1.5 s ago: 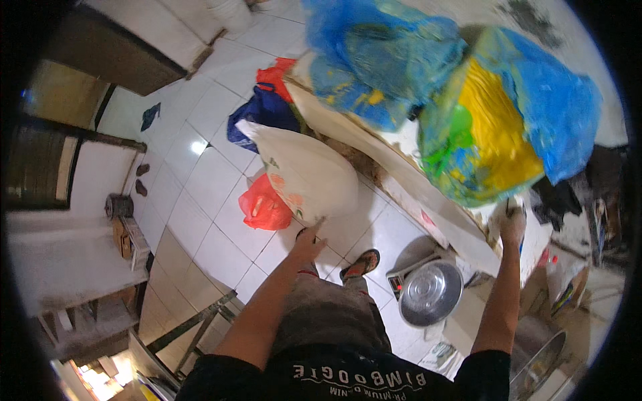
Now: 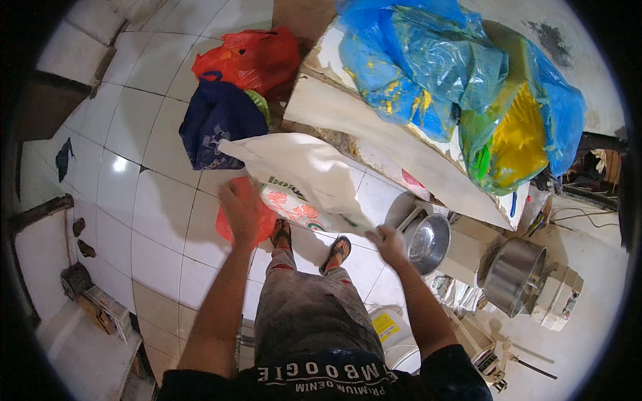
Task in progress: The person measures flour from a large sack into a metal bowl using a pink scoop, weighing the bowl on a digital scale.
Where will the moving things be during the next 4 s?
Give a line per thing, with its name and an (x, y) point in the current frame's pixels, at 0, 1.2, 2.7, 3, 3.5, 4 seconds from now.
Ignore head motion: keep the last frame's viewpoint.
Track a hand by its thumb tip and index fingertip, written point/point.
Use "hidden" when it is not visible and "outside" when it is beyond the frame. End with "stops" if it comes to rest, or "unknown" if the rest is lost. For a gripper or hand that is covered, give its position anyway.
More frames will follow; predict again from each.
left hand: (255, 185)/(237, 182) (346, 235)/(344, 234) (342, 228)/(341, 231) (346, 237)/(343, 239) (348, 238)/(342, 233) (343, 235)/(341, 234)
right hand: (366, 235)/(375, 236) (366, 224)/(362, 217) (353, 225)/(346, 222) (357, 246)/(355, 245) (363, 249)/(366, 245) (352, 236)/(352, 230)

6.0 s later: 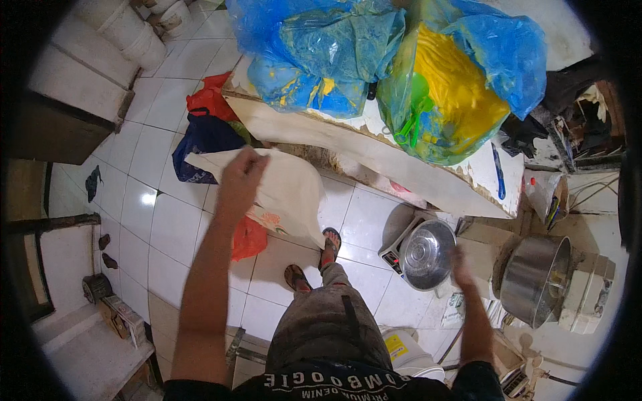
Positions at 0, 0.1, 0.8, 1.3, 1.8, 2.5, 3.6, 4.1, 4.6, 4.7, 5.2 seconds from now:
white stitching string: hidden (213, 144) hidden hidden hidden hidden hidden hidden hidden hidden (571, 326)
left hand: (259, 160)/(253, 169) (210, 156)/(203, 161) (176, 220)/(177, 230) (154, 184)/(168, 191) (116, 251)/(112, 252) (44, 245)/(50, 225) (57, 285)/(67, 284) unknown
right hand: (456, 255)/(454, 250) (495, 254)/(494, 250) (334, 233)/(331, 239) (403, 210)/(394, 219) (415, 234)/(417, 223) (395, 218)/(389, 221) (362, 223)/(354, 230) (586, 288)/(565, 293) unknown

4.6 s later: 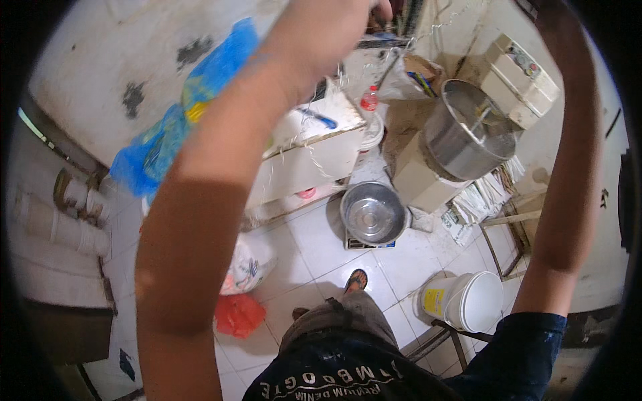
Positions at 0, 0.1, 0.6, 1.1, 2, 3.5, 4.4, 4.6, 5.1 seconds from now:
white flour sack: (247, 263) (247, 263) (247, 263) (247, 263) (247, 263) (247, 263) (226, 267) (223, 277) (216, 274)
white stitching string: (336, 85) (365, 47) (447, 101) (399, 111) (425, 8) hidden hidden hidden hidden
small blue and white sack label: (253, 269) (253, 269) (253, 269) (253, 269) (253, 269) (253, 269) hidden hidden (270, 244)
left hand: outside/(351, 14) outside (441, 46)/(441, 60) (398, 91)/(402, 110) (349, 119)/(347, 114) (291, 291)/(289, 293) (202, 271)/(192, 275) (193, 276)/(182, 278) (197, 275)/(197, 274)

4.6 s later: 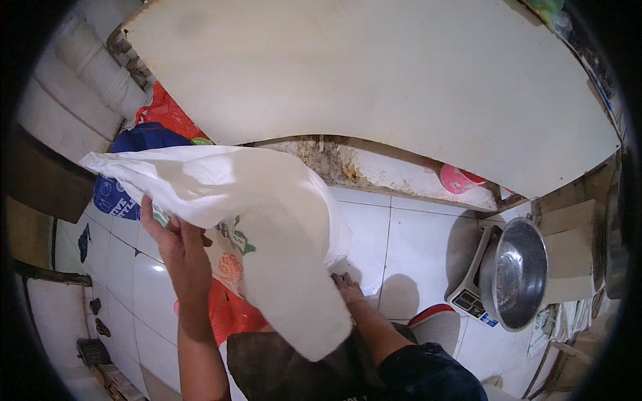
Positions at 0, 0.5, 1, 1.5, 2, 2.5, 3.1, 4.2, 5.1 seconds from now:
white flour sack: (266, 231) (238, 189) (285, 206) (263, 185) (222, 153) (223, 135) (254, 198) (182, 228) (194, 234)
pink plastic scoop: (459, 178) (459, 178) (459, 178) (459, 178) (459, 178) (459, 178) (463, 191) (171, 140) (275, 99)
small blue and white sack label: hidden (425, 263) (611, 228) hidden hidden hidden hidden hidden hidden
left hand: (187, 211)/(162, 196) (205, 213)/(212, 209) (166, 281)/(168, 278) (188, 266)/(183, 281) (155, 351)/(171, 366) (162, 287)/(178, 292) (158, 290)/(180, 292) (182, 267)/(203, 273) (166, 297)/(178, 300)
right hand: (338, 295)/(334, 287) (416, 275)/(424, 267) (591, 241)/(588, 242) unknown

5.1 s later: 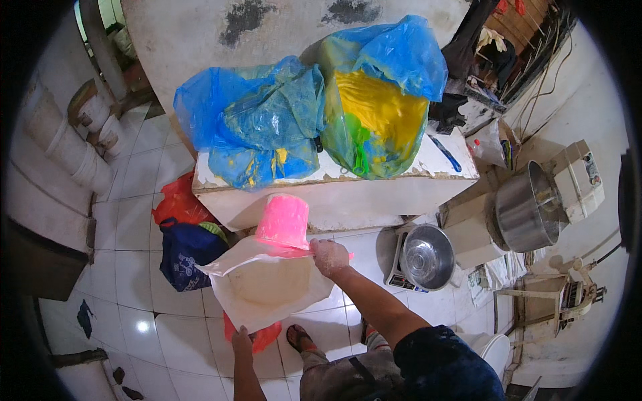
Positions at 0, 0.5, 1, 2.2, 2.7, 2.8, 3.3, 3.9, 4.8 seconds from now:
white flour sack: (267, 285) (271, 274) (255, 279) (256, 284) (258, 282) (260, 283) (262, 281) (261, 284) (289, 275)
pink plastic scoop: (284, 225) (261, 293) (272, 249) (290, 258) (265, 278) (260, 278) (239, 279) (249, 286) (447, 252)
left hand: (241, 325)/(247, 324) (237, 316)/(245, 315) (239, 316)/(246, 319) (243, 321)/(248, 323) (242, 322)/(248, 325) (241, 322)/(248, 326) (246, 326)/(244, 323) (222, 316)/(224, 320) (285, 272)/(269, 265)
right hand: (317, 251)/(318, 246) (290, 306)/(289, 300) (297, 282)/(292, 262) (292, 304)/(294, 301) (252, 310)/(256, 312) (243, 304)/(248, 307) (245, 302)/(249, 303) (268, 317)/(272, 317) (458, 289)/(454, 288)

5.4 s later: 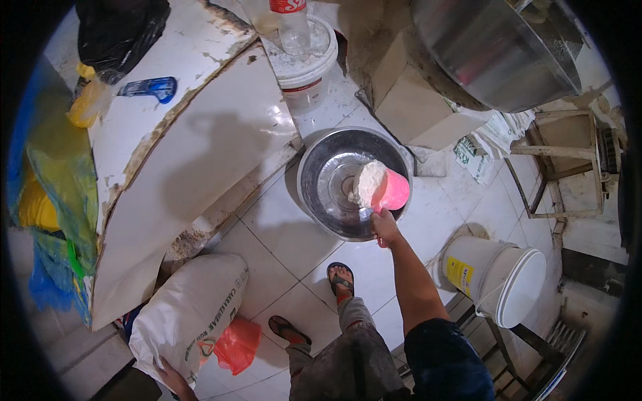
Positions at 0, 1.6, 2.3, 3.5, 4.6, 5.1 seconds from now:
white flour sack: (191, 319) (186, 326) (176, 341) (167, 347) (160, 357) (160, 357)
pink plastic scoop: (384, 187) (410, 203) (163, 357) (193, 326) (150, 363) (132, 387)
left hand: (159, 358)/(153, 358) (165, 384)/(172, 386) (184, 379)/(190, 375) (191, 384)/(201, 382) (163, 381)/(163, 378) (140, 367)/(134, 356)
right hand: (371, 216)/(373, 216) (394, 234)/(387, 229) (191, 380)/(194, 376) (199, 348)/(200, 350) (175, 383)/(177, 383) outside

